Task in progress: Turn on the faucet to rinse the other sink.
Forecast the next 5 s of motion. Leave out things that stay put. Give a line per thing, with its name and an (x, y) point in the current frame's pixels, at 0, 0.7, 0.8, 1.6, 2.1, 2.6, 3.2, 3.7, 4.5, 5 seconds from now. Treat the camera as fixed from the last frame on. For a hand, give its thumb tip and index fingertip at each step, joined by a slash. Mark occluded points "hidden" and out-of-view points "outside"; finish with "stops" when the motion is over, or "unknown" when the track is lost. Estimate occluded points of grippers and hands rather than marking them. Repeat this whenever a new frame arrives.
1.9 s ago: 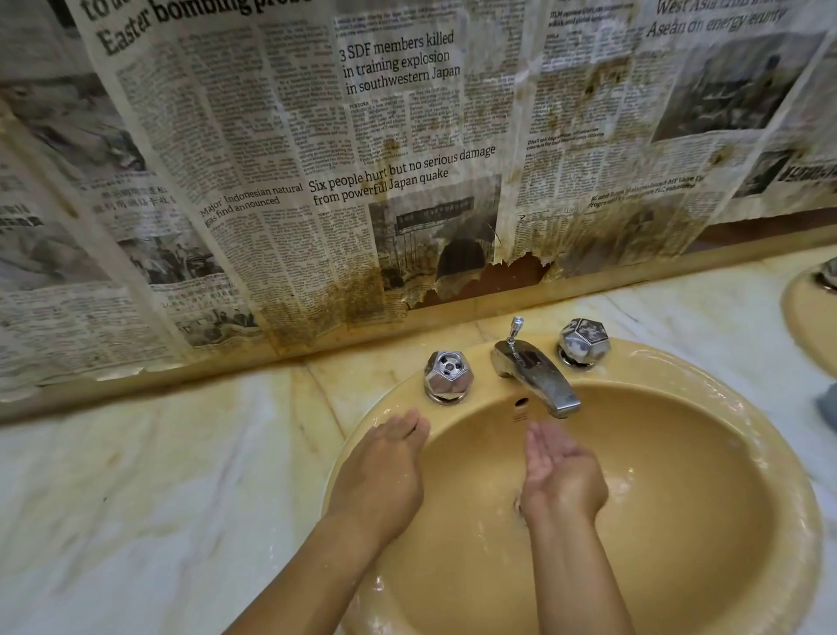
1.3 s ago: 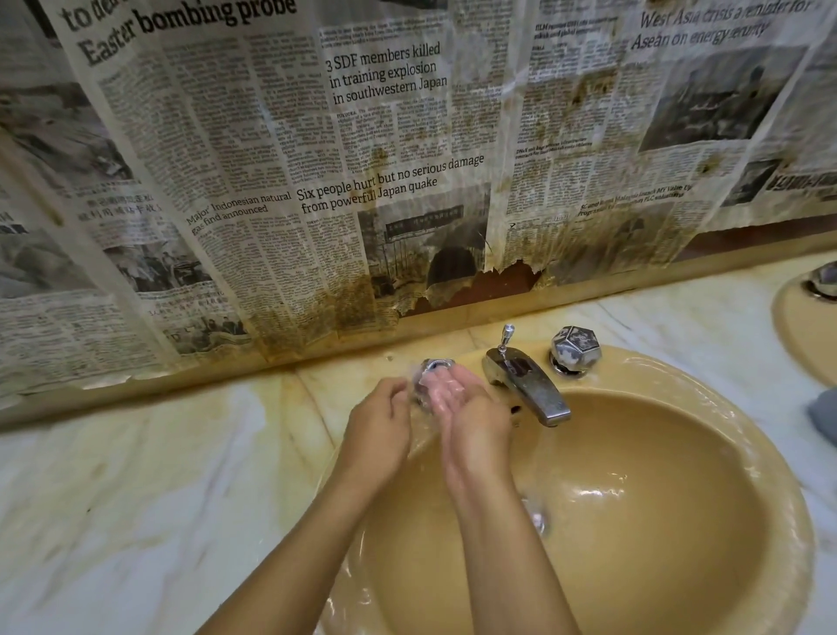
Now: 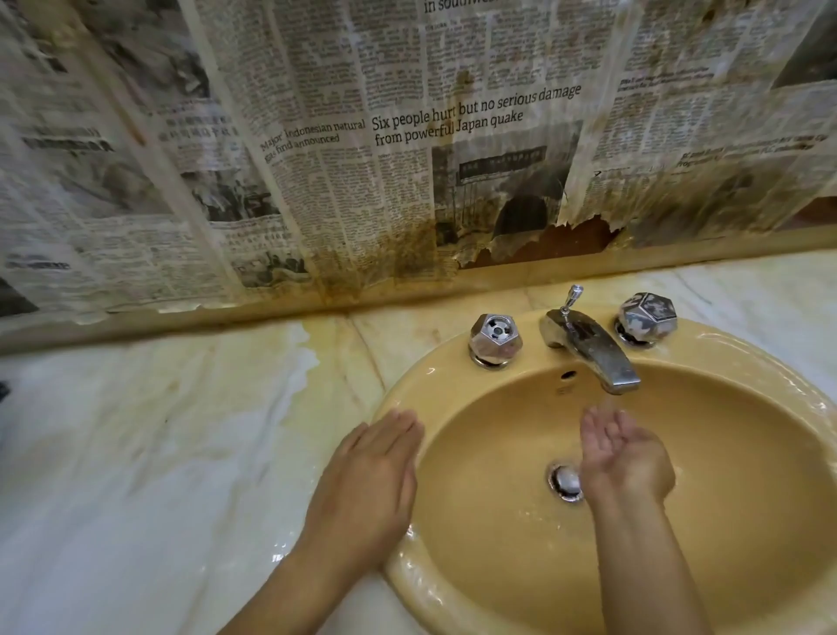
left hand: (408, 462)/(425, 438) (406, 516)/(412, 457) (389, 517)/(408, 475) (460, 619)/(447, 550) (563, 615)/(551, 569) (517, 625)/(475, 561) outside/(518, 615) outside/(706, 588) (834, 614)/(770, 560) (632, 587)/(622, 589)
right hand: (620, 425)/(608, 406) (621, 425)/(608, 398) (602, 411)/(583, 389) (581, 414)/(563, 408) (615, 410)/(591, 412) (604, 508)/(576, 533) (592, 431)/(563, 429) (634, 407)/(608, 433) (703, 416)/(690, 448) (601, 404)/(582, 409)

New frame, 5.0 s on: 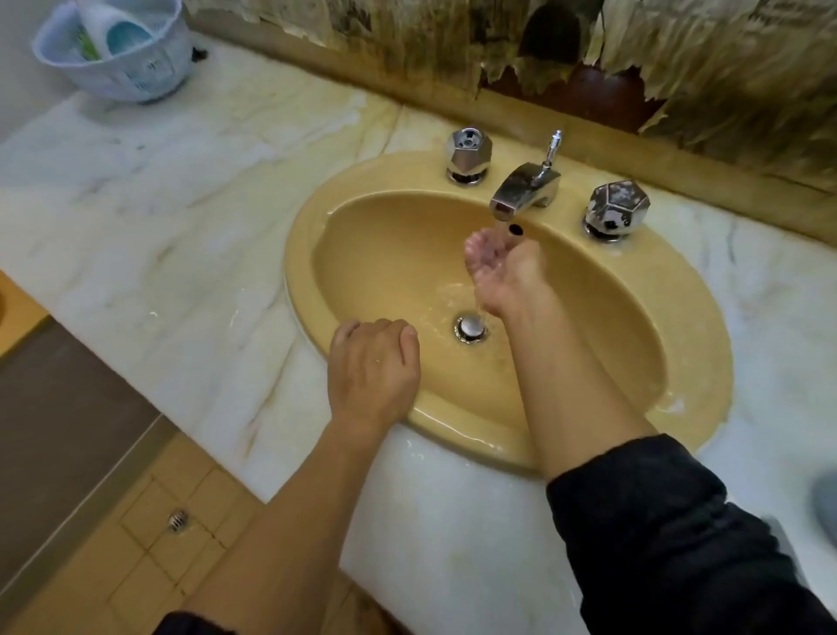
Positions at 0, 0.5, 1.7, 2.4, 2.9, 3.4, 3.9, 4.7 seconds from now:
left hand: (395, 327)/(406, 349) (397, 331)/(410, 333) (470, 342)/(478, 325) (482, 387)/(475, 364) (708, 363)/(657, 297) (537, 192)/(548, 180) (504, 212)/(535, 183) (508, 210)/(525, 195)
right hand: (502, 243)/(479, 232) (479, 287)/(447, 285) (520, 249)/(486, 248) (554, 344)/(524, 362) outside/(797, 345) (588, 296)/(553, 299) (511, 268)/(493, 255) (610, 280)/(588, 259)

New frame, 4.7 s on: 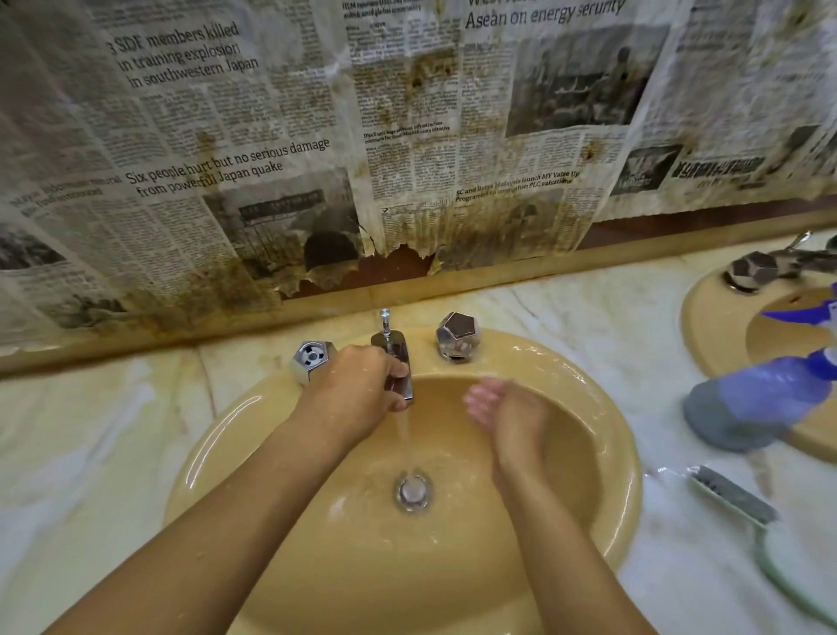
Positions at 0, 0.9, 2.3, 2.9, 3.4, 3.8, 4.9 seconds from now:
left hand: (402, 398)/(402, 375) (477, 343)/(471, 309) (521, 361)/(513, 339) (567, 472)/(587, 462) (357, 428)/(388, 406) (357, 442)/(378, 432) (339, 353)/(306, 346)
right hand: (502, 391)/(478, 388) (559, 347)/(531, 350) (620, 391)/(594, 391) (672, 417)/(643, 409) (423, 411)/(398, 429) (475, 375)/(457, 374) (410, 335)/(389, 361)

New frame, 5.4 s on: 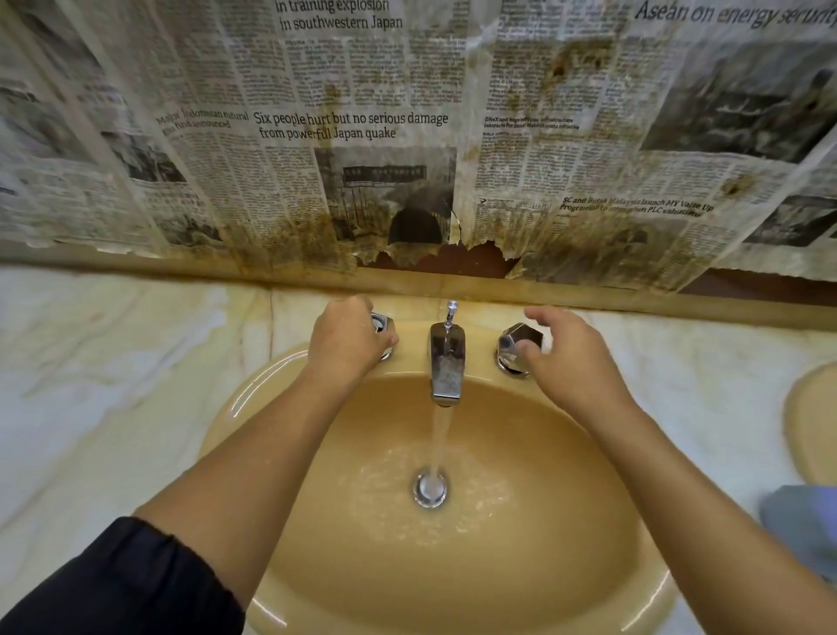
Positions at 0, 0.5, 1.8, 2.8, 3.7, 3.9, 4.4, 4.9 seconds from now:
blue spray bottle with white trigger head: (804, 526) (804, 526) (804, 526) (804, 526) outside outside outside hidden
left hand: (397, 329)/(369, 314) (394, 331)/(369, 315) (391, 335)/(372, 319) outside outside/(785, 576) outside/(807, 571) outside outside
right hand: (524, 338)/(526, 306) (498, 359)/(531, 352) (519, 388)/(549, 328) outside outside outside outside outside

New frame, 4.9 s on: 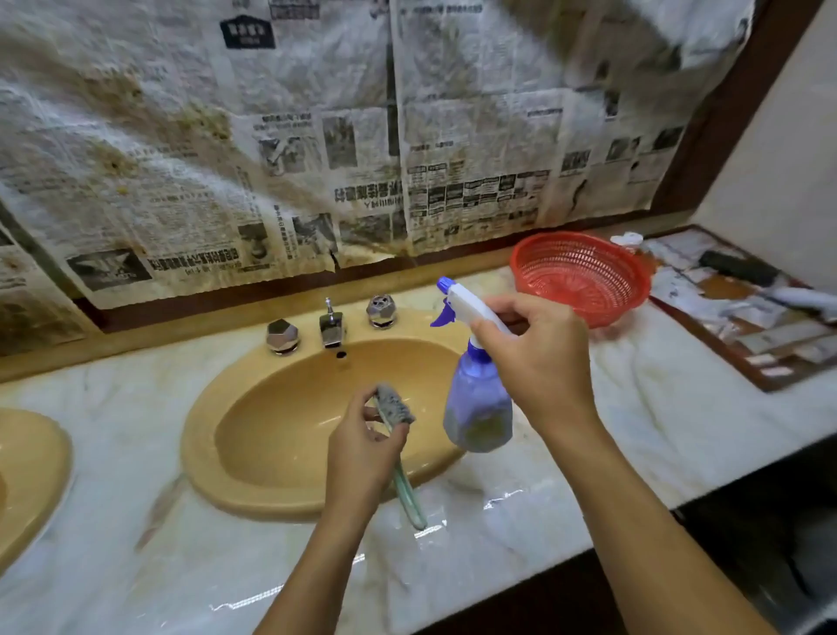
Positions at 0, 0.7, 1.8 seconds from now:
blue spray bottle with white trigger head: (477, 377) (599, 268) (600, 259)
green-handled scrub brush: (399, 452) (544, 313) (562, 278)
left hand: (405, 422)/(386, 385) (542, 301)/(521, 273) (556, 279)/(547, 266)
right hand: (481, 322)/(471, 313) (628, 214)/(624, 202) (620, 224)/(619, 213)

